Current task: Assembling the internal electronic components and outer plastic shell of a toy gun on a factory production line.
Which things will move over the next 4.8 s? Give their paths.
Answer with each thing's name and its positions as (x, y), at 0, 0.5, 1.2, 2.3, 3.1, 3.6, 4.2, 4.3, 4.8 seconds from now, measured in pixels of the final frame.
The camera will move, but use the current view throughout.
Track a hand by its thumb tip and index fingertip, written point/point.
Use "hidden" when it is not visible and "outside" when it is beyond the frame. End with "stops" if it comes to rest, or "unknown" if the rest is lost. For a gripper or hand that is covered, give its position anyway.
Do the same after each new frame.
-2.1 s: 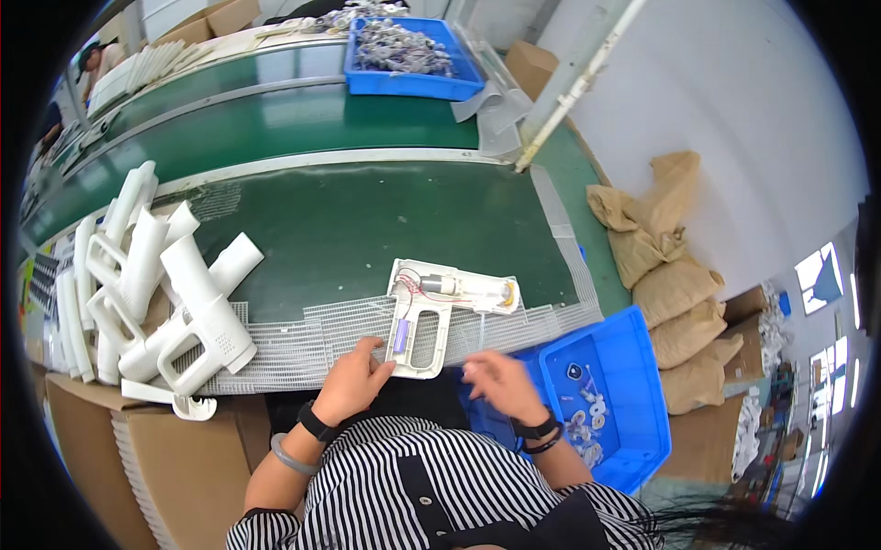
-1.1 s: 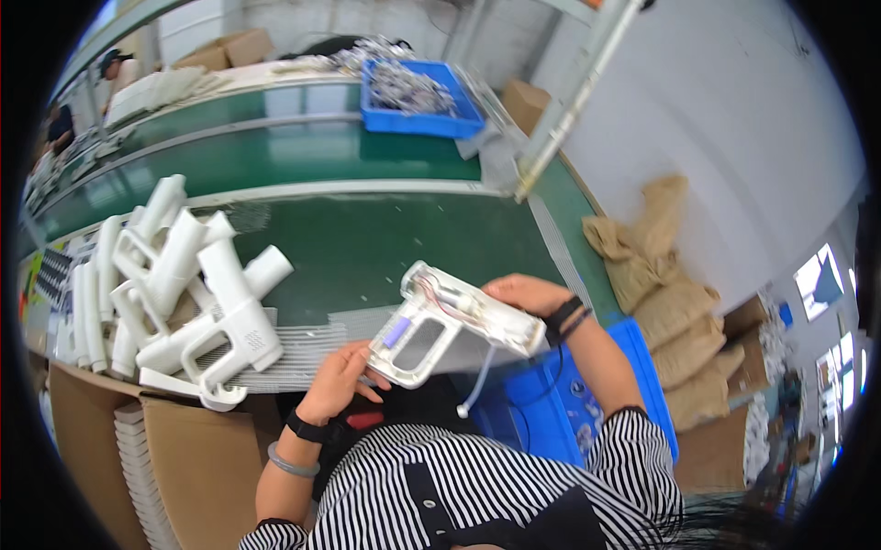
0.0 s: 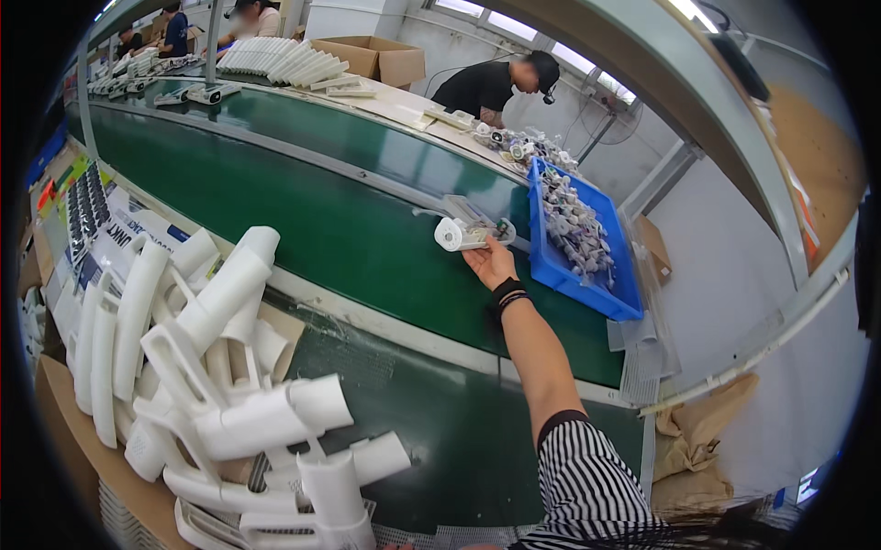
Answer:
white toy gun half with electronics installed: (469, 228) (472, 195) (474, 218) stops
white plastic toy gun half shell: (332, 506) (332, 506) (332, 506) (549, 516) (521, 491) (527, 492) (523, 498) (534, 504) (555, 514)
left hand: (459, 490)/(465, 468) outside outside/(410, 544) outside outside/(473, 546) (507, 545)/(505, 530) outside outside outside
right hand: (486, 233)/(474, 233) (489, 199)/(478, 202) (396, 489)/(371, 458) (558, 526)/(552, 504) outside outside outside outside outside/(699, 541)

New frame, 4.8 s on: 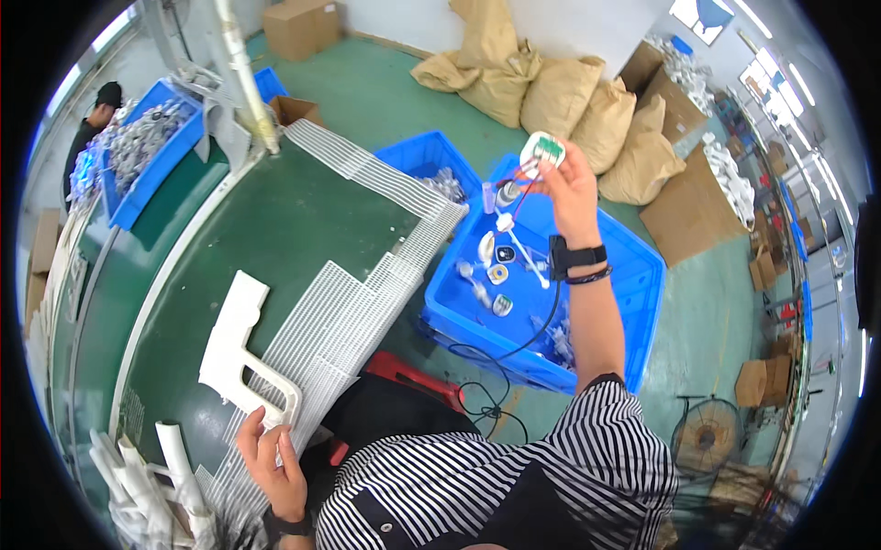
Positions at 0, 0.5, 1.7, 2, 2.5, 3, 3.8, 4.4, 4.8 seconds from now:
white plastic toy gun half shell: (235, 353) (207, 400) (207, 400) (207, 400) (198, 426) (196, 435) (196, 415) (200, 404) (198, 404)
wired motor, circuit board and battery assembly: (512, 194) (259, 288) (266, 291) (235, 336) (258, 350) (251, 355) (254, 358) stops
left hand: (281, 438)/(281, 430) (198, 359)/(188, 323) (203, 344)/(215, 328) (192, 391)/(199, 376) (207, 393)/(216, 378) (225, 408)/(219, 410) (216, 397)/(202, 393) (221, 396)/(203, 391) (222, 395)/(200, 383)
right hand: (539, 161)/(539, 140) (230, 270)/(223, 250) (272, 305)/(251, 283) (232, 344)/(212, 328) (265, 354)/(241, 336) (259, 362)/(236, 349) (266, 362)/(242, 351) stops

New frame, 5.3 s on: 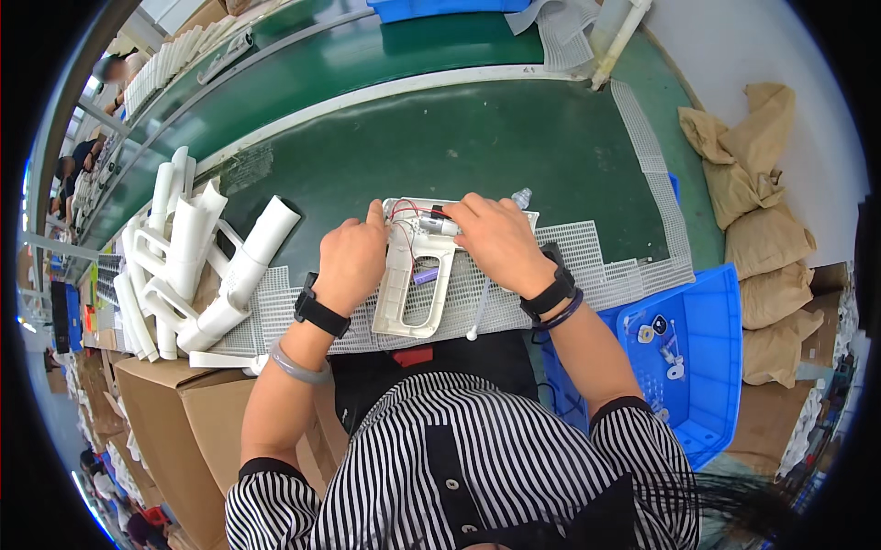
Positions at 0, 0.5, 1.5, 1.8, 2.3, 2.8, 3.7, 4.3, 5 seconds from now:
left hand: (382, 234)/(373, 205) (387, 231)/(388, 195) (393, 249)/(384, 216) (426, 286)/(427, 274) (402, 295)/(397, 283) (400, 293)/(391, 261) (404, 283)/(398, 262) (401, 282)/(390, 274) (402, 291)/(396, 262)
right hand: (459, 238)/(452, 218) (424, 238)/(430, 210) (430, 239)/(428, 212) (442, 248)/(431, 212) (442, 252)/(421, 220) (427, 253)/(402, 242) (424, 248)/(415, 243) (415, 246)/(412, 245) (412, 246)/(412, 241)

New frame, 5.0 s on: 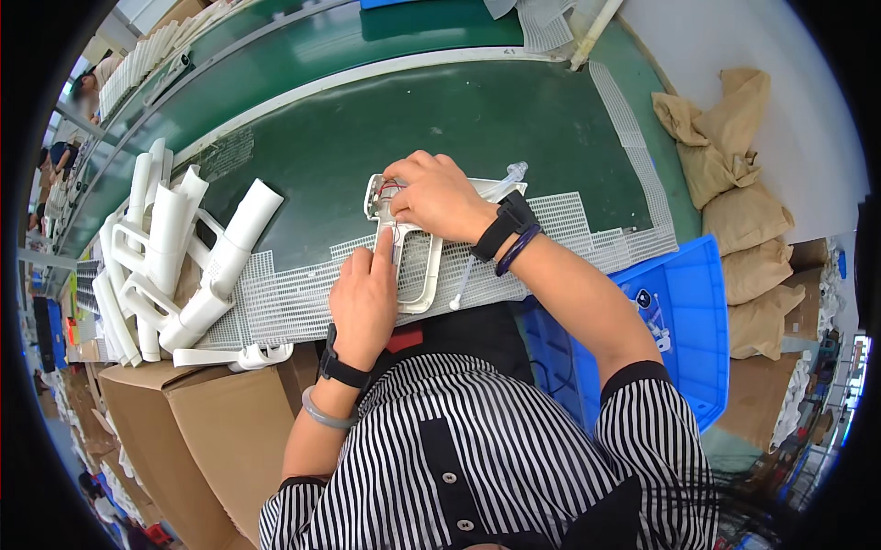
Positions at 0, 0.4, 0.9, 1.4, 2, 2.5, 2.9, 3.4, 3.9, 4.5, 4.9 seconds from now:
wired motor, circuit board and battery assembly: (420, 203) (423, 204) (428, 200) (455, 209) (453, 212) (443, 207) (452, 208) (436, 199) (438, 201) (440, 198) (430, 201)
left hand: (391, 267)/(384, 237) (388, 275)/(392, 229) (386, 273)/(394, 229) (441, 202)/(452, 180) (447, 218)/(465, 202) (443, 242)/(461, 240) (465, 221)/(464, 213) (389, 159)/(367, 175) (483, 172)/(482, 152) (501, 188)/(507, 175) (497, 180)/(492, 178)
right hand: (399, 221)/(399, 216) (402, 222)/(403, 217) (409, 220)/(396, 205) (519, 262)/(537, 229) (492, 265)/(518, 236) (489, 284)/(495, 267) (464, 335)/(482, 323) (524, 208)/(526, 201) (495, 232)/(521, 186) (511, 221)/(518, 160) (515, 188)/(512, 158)

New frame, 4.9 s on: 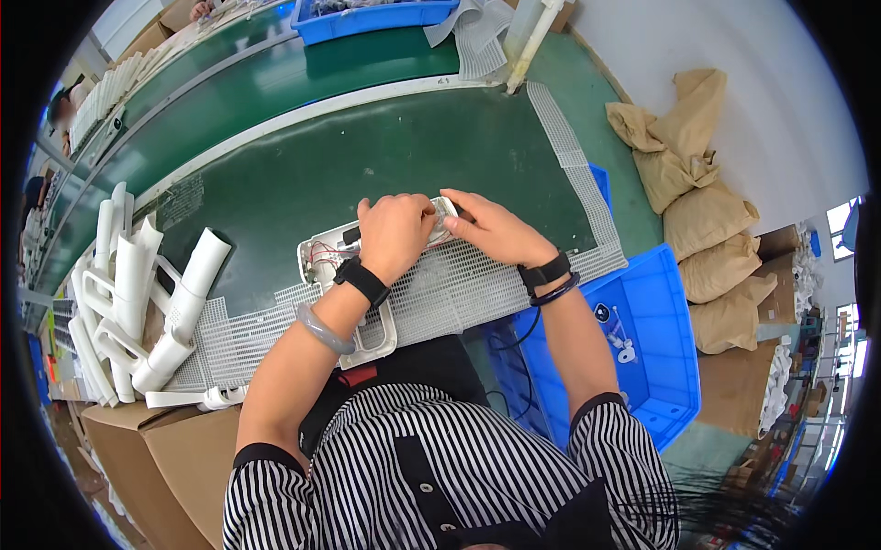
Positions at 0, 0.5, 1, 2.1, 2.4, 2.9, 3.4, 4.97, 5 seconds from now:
left hand: (430, 218)/(426, 215) (430, 215)/(430, 209) (430, 219)/(427, 216) (350, 272)/(359, 243) (341, 252)/(346, 236) (342, 260)/(338, 249) (395, 255)/(390, 229) (334, 275)/(342, 247) (332, 274)/(342, 246)
right hand: (447, 225)/(446, 193) (446, 219)/(443, 189) (445, 226)/(442, 196) (440, 255)/(442, 245) (440, 257)/(444, 250) (435, 251)/(437, 246) stops

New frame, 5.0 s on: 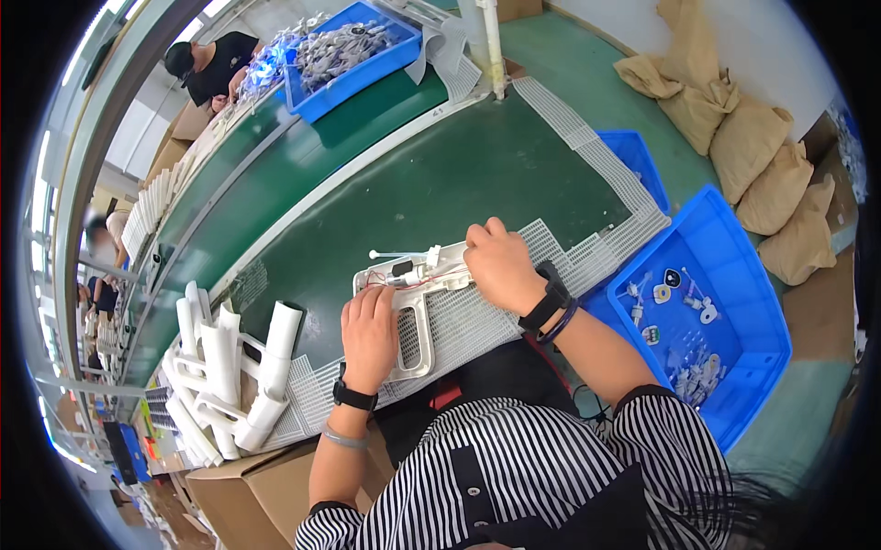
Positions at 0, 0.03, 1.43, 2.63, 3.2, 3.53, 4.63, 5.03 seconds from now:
left hand: (392, 315)/(392, 289) (391, 315)/(392, 289) (391, 303)/(389, 291) (420, 269)/(433, 244) (440, 270)/(442, 259) (449, 291)/(460, 270) (455, 295)/(456, 279) (456, 299)/(455, 273)
right hand: (476, 270)/(478, 271) (477, 269)/(479, 270) (476, 271)/(470, 267) (476, 287)/(475, 275) stops

